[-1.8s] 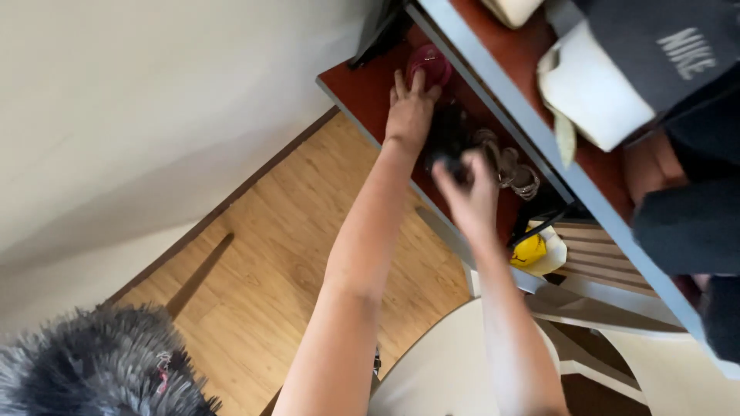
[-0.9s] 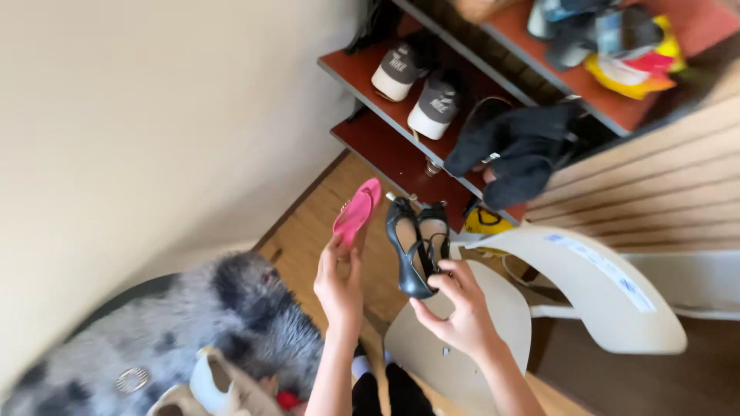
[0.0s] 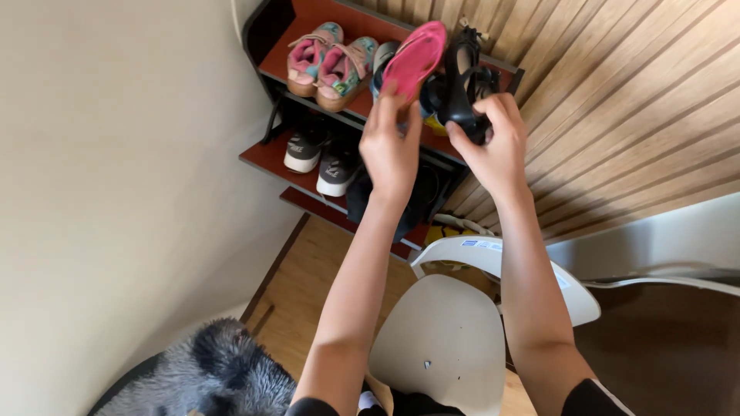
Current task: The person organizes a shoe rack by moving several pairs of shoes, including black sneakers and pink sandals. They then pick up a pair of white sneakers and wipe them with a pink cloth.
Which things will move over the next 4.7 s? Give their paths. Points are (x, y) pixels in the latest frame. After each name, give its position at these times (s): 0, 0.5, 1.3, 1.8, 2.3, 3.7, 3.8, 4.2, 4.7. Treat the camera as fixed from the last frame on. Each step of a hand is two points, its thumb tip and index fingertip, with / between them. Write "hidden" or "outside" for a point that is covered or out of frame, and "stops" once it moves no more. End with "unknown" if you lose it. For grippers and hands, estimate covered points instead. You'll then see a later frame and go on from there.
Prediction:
pink flip-flops: (414, 61) (439, 65) (425, 52) (431, 57) (370, 1) (349, 41) stops
pair of black dress shoes: (467, 88) (480, 89) (463, 71) (477, 90) (416, 28) (379, 29) stops
red and yellow pouch: (472, 109) (472, 109) (472, 109) (472, 109) (472, 109) (465, 115) (467, 112) (490, 94) (494, 99)
left hand: (413, 105)/(403, 100) (445, 114)/(446, 90) (438, 116)/(458, 69) (446, 126)/(454, 97) (397, 62)/(384, 27) (447, 124)/(445, 124) (448, 123)/(450, 124) (459, 126)/(456, 122) (458, 115)/(440, 115)
right hand: (451, 121)/(473, 113) (450, 125)/(474, 112) (453, 108)/(468, 80) (461, 141)/(473, 132) (409, 90)/(423, 75) (450, 118)/(467, 116) (455, 118)/(471, 114) (464, 123)/(495, 103) (495, 138)/(513, 114)

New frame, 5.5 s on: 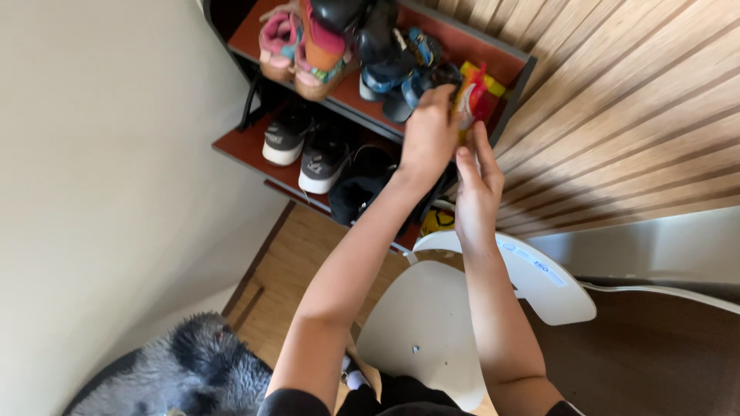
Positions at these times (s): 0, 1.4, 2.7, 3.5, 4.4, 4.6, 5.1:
red and yellow pouch: (472, 99) hidden hidden (429, 40) stops
beige strappy sandal: hidden (253, 235) (315, 201) (255, 282) (351, 38) (356, 32) (358, 20)
beige strappy sandal: hidden (276, 242) (336, 209) (273, 325) (392, 49) (395, 40) (399, 68)
left hand: (459, 115)/(453, 89) (254, 337)/(258, 337) (326, 206)/(318, 199) (256, 323)/(243, 322) (354, 65)/(346, 35) (354, 72)/(339, 29) (364, 90)/(340, 42)
right hand: (464, 150)/(480, 126) (283, 317)/(281, 312) (339, 208)/(346, 196) (313, 342)/(293, 343) (385, 95)/(387, 68) (385, 97)/(382, 67) (377, 96)/(395, 56)

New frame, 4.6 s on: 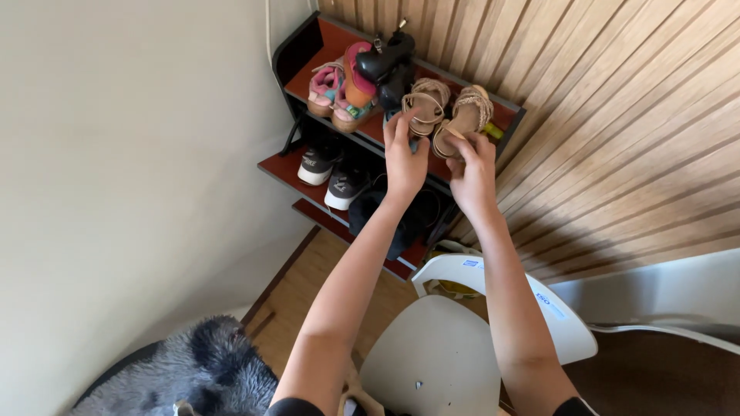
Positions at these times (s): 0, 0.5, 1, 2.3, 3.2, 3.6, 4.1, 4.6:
beige strappy sandal: (462, 120) (460, 139) (460, 136) hidden hidden hidden hidden hidden
left hand: (423, 138)/(417, 107) (429, 153)/(417, 116) (423, 175)/(421, 155) outside outside outside outside outside
right hand: (445, 160)/(447, 137) (435, 157)/(456, 129) (441, 160)/(451, 131) outside outside outside outside outside

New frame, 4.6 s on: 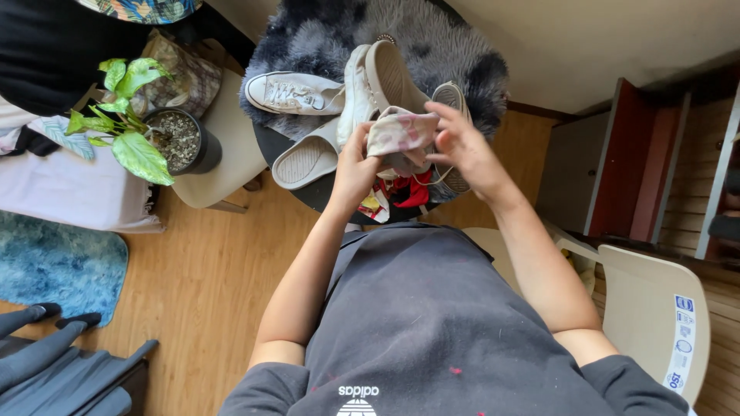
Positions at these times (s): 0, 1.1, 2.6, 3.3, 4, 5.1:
pink and cream cloth: (401, 135) (472, 161) (433, 191) (465, 213) (501, 161) (457, 192)
off-white sneaker with black swoosh: (356, 95) (370, 85) (451, 143) (469, 146) (479, 100) (466, 115)
left hand: (385, 149)/(387, 124) (375, 130)/(375, 121) (374, 139)/(385, 187) (416, 165)/(397, 200) (439, 163)/(430, 165) (406, 139)/(406, 160)
right hand: (439, 132)/(430, 98) (468, 149)/(490, 120) (407, 204)/(401, 185) (453, 202)/(430, 168) (443, 188)/(436, 196) (445, 201)/(443, 155)

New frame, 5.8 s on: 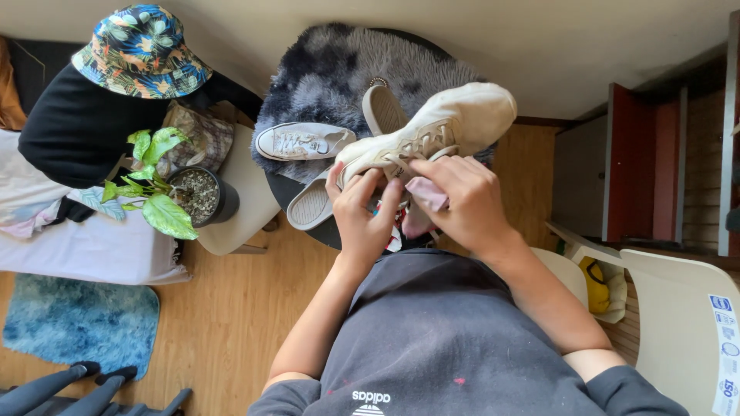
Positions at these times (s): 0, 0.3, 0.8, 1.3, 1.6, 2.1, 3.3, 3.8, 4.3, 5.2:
pink and cream cloth: (425, 199) (437, 208) (520, 161) (420, 188) (485, 155) (453, 186) (509, 184) (522, 141) (405, 148) (426, 157)
off-white sneaker with black swoosh: (425, 136) (397, 144) (388, 175) (390, 160) (373, 150) (402, 142) (426, 143) (429, 124) (425, 162) (430, 176)
left hand: (401, 176)/(391, 182) (382, 170)/(378, 170) (360, 160)/(362, 160) (370, 152)/(375, 148) (344, 137)/(346, 133) (409, 163)/(362, 107) (318, 125)/(337, 99) (385, 152)/(390, 159) (387, 155)/(398, 172) (401, 156)/(407, 181)
right hand: (410, 188)/(411, 168) (435, 184)/(427, 188) (564, 114)/(561, 96) (423, 194)/(413, 172) (482, 146)/(508, 78) (440, 174)/(465, 116) (498, 165)/(522, 111) (514, 114)/(583, 78) (415, 163)/(404, 158) (433, 151)/(424, 158)

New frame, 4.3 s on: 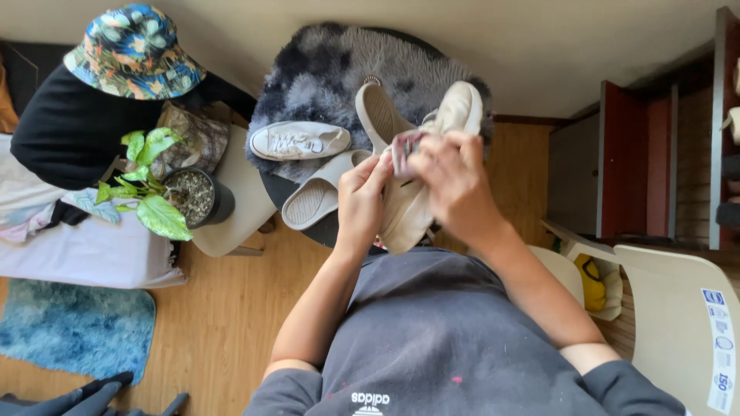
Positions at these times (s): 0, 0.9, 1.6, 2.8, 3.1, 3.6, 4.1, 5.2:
pink and cream cloth: (408, 150) (429, 158) (416, 178) (432, 162) (452, 157) (444, 172) (437, 175) (439, 151)
off-white sneaker with black swoosh: (428, 164) (432, 178) (442, 143) (435, 164) (436, 161) (445, 162) stops
left hand: (390, 157)/(401, 174) (404, 158)/(409, 183) (402, 139)/(405, 169) (402, 140)/(406, 167) (399, 142)/(400, 174) (416, 137)/(416, 170) (413, 135)/(411, 169) (416, 147)/(415, 182)
right hand: (418, 165)/(407, 160) (436, 153)/(426, 160) (437, 172)/(414, 182) (453, 155)/(429, 166) (458, 150)/(448, 156) (471, 160)/(437, 171) (463, 162)/(428, 170) (447, 142)/(433, 151)

